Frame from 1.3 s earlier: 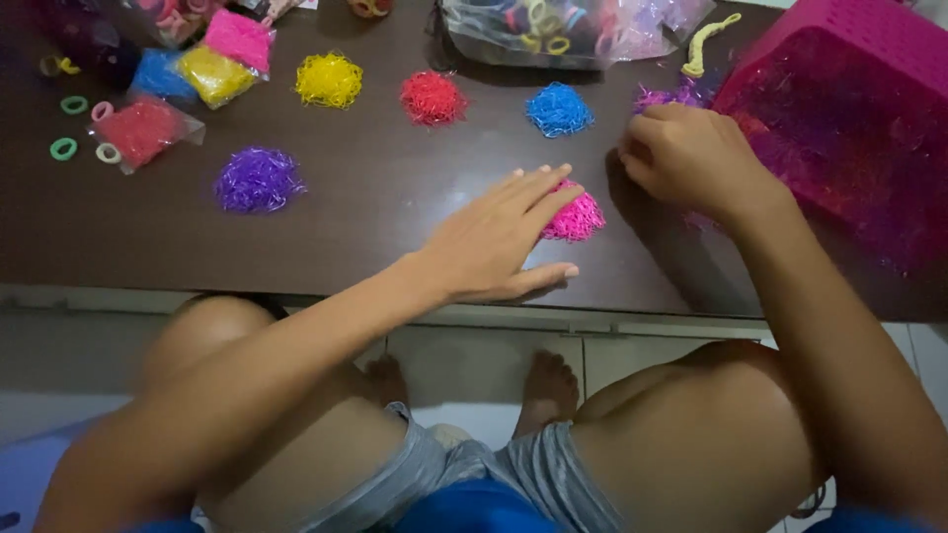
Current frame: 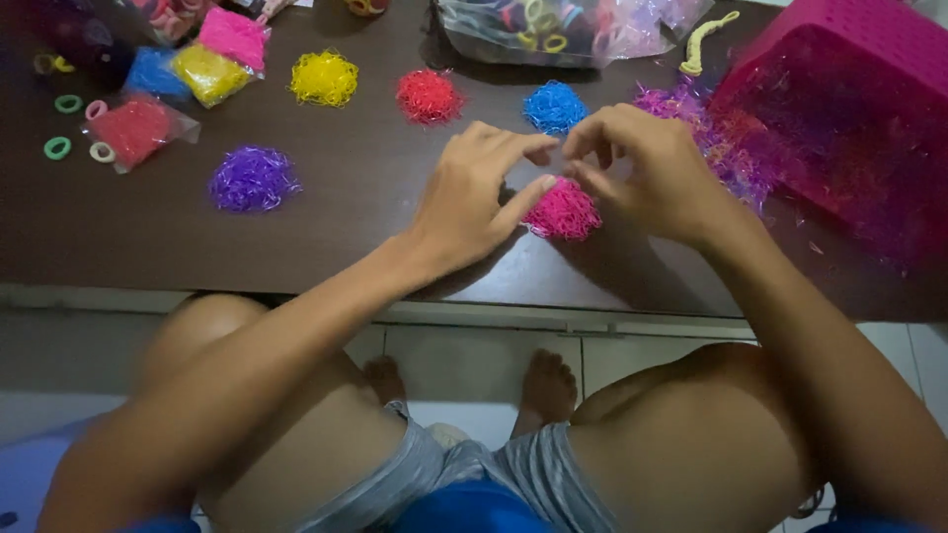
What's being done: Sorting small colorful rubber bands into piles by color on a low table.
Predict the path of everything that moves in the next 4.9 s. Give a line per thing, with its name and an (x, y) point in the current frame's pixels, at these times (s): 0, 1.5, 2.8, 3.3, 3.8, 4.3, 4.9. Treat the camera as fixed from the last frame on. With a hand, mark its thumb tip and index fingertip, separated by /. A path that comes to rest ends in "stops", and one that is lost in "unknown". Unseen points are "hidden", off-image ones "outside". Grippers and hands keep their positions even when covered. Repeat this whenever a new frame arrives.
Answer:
left hand: (549, 180)/(554, 145) (470, 192)/(467, 154) (493, 222)/(497, 174) (494, 225)/(498, 176) (497, 219)/(497, 172) (494, 220)/(500, 170) (535, 202)/(543, 175)
right hand: (571, 167)/(570, 156) (699, 178)/(686, 156) (654, 155)/(645, 140) (672, 142)/(673, 133) (688, 142)/(688, 135) (717, 135)/(708, 114) (572, 191)/(579, 177)

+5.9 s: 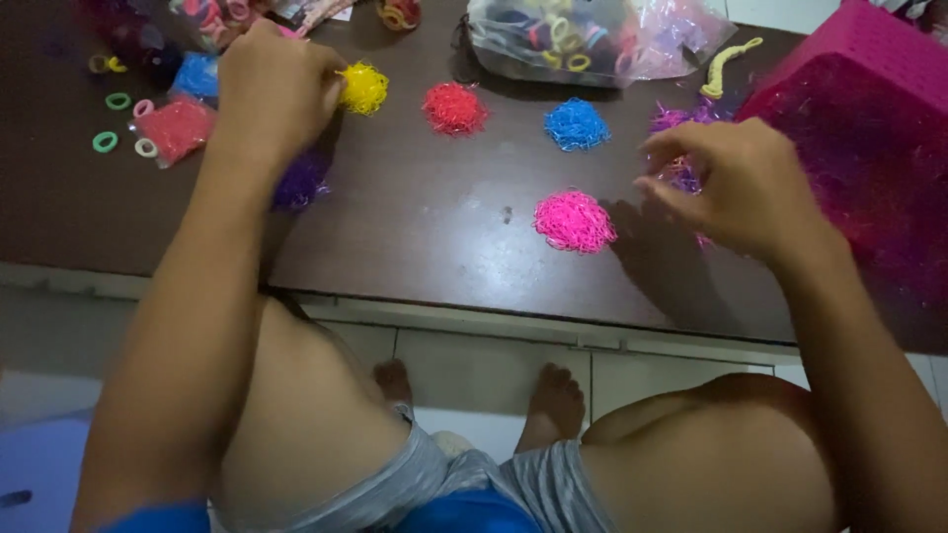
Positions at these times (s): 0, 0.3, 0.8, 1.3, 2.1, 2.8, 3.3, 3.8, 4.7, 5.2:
small red rubber band: hidden hidden hidden (598, 172) (521, 130) (441, 58) hidden hidden hidden hidden
left hand: (331, 77)/(333, 60) (406, 113)/(406, 100) (485, 177)/(485, 168) (536, 194)/(522, 180) (512, 133)/(506, 126) (432, 56)/(428, 55) (533, 164)/(523, 166) (537, 186)/(544, 166) stops
right hand: (653, 185)/(648, 148) (722, 168)/(715, 141) (673, 160)/(673, 148) (611, 180)/(608, 169) (595, 199)/(590, 171) (620, 180)/(623, 157) (707, 147)/(708, 129) (681, 153)/(679, 130) (713, 153)/(713, 141) (707, 166)/(709, 148)

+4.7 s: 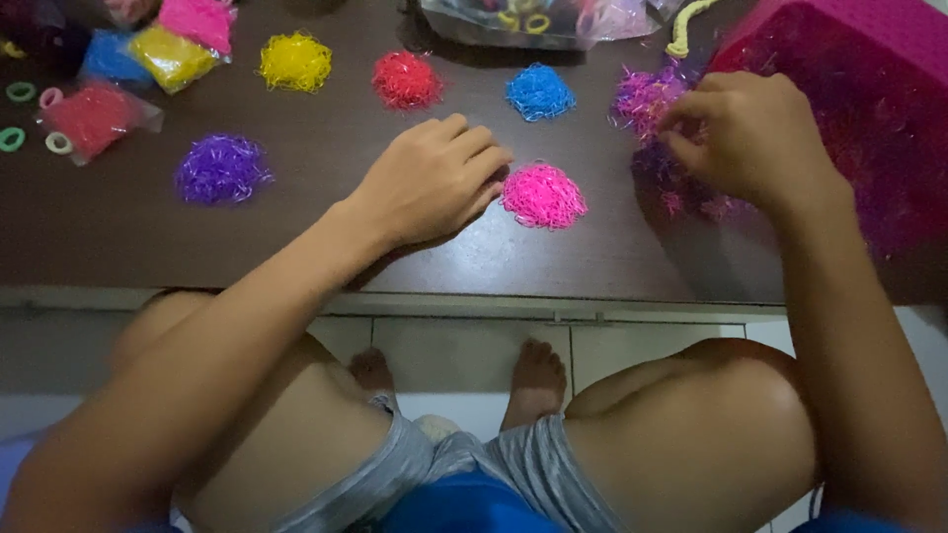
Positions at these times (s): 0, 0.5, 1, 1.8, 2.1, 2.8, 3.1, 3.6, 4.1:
small blue rubber band: hidden hidden hidden (671, 116) (649, 130) (552, 79) hidden hidden hidden
right hand: (674, 133)/(674, 122) (670, 147)/(670, 128) (680, 136)/(671, 124) (685, 125)/(681, 109) (666, 136)/(653, 122) (564, 87)/(562, 67) (565, 110)/(571, 65) (510, 117)/(530, 67) (504, 103)/(513, 67)

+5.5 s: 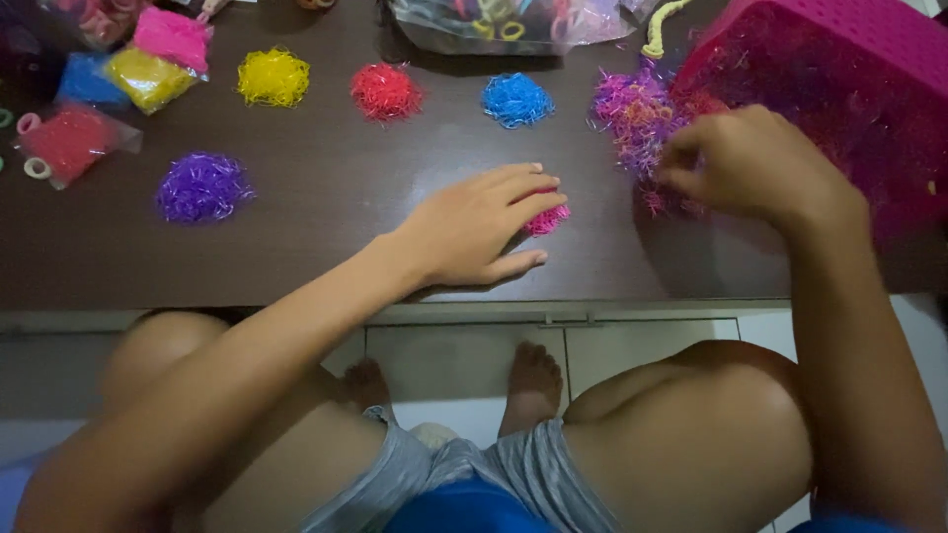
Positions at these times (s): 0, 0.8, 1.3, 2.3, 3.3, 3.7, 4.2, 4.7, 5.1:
small purple rubber band: hidden hidden hidden hidden hidden (528, 196) (510, 186) (202, 145) hidden
left hand: (537, 255)/(557, 196) (541, 248)/(551, 171) (543, 242)/(547, 166) (538, 234)/(535, 158) (537, 231)/(535, 155) (532, 209)/(525, 180) (507, 187)/(500, 187) (183, 158)/(184, 129) (159, 172)/(155, 148)
right hand: (682, 183)/(670, 165) (674, 174)/(672, 158) (662, 170)/(664, 154) (697, 192)/(674, 172) (625, 163)/(622, 152) (539, 195)/(534, 191) (530, 186)/(524, 180) (561, 180)/(549, 157) (592, 175)/(577, 152)

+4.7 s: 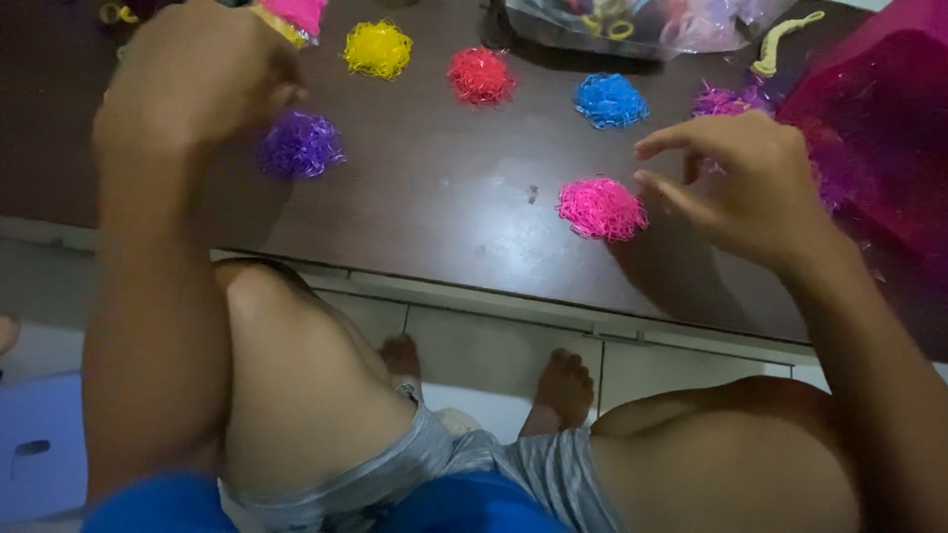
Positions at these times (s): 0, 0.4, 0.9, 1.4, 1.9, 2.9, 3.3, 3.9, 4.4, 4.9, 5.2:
left hand: (283, 103)/(287, 75) (257, 114)/(256, 91) (443, 136)/(440, 125) (490, 170)/(487, 155) (487, 170)/(481, 155) (596, 171)/(600, 145) (588, 168)/(588, 166) (565, 178)/(568, 157) stops
right hand: (653, 179)/(646, 152) (686, 179)/(675, 152) (787, 172)/(774, 145) (773, 178)/(761, 155) (766, 167)/(753, 150) (618, 165)/(612, 150) (610, 178)/(610, 155) (813, 165)/(811, 147) (801, 207)/(775, 194) (786, 203)/(769, 190) (771, 188)/(777, 171)

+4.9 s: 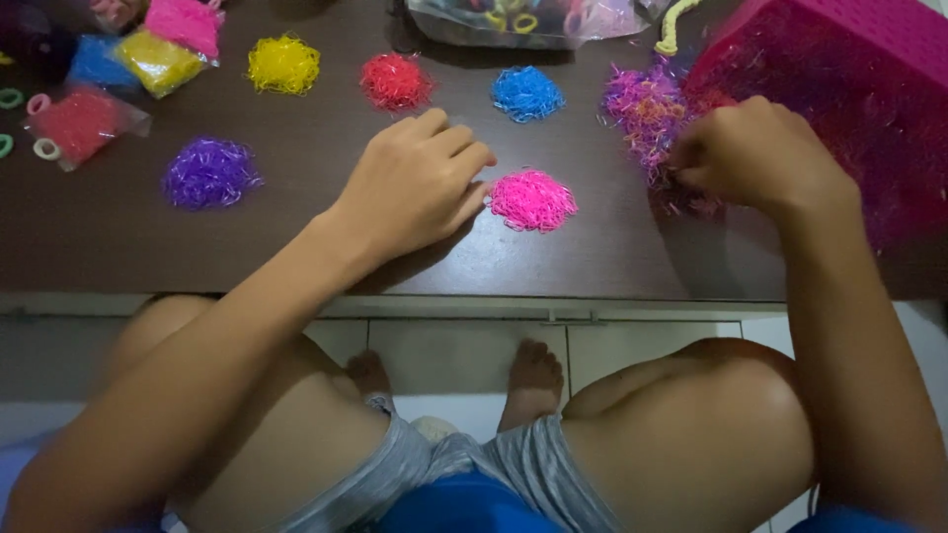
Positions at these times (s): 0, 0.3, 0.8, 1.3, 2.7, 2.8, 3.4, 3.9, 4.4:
small yellow rubber band: hidden (665, 159) (676, 137) (666, 133) (275, 60) (277, 57) hidden hidden hidden
left hand: (484, 177)/(481, 157) (483, 177)/(482, 156) (486, 176)/(483, 154) (486, 180)/(492, 151) (262, 60)/(255, 42) (264, 54)/(259, 41) (324, 73)/(311, 46) (348, 66)/(338, 18) (472, 165)/(481, 132)
right hand: (700, 177)/(684, 167) (683, 165)/(687, 149) (693, 147)/(682, 125) (676, 145)/(674, 126) (563, 149)/(561, 137) (582, 141)/(578, 128) (657, 137)/(648, 120) (632, 146)/(642, 133) (588, 161)/(583, 152)

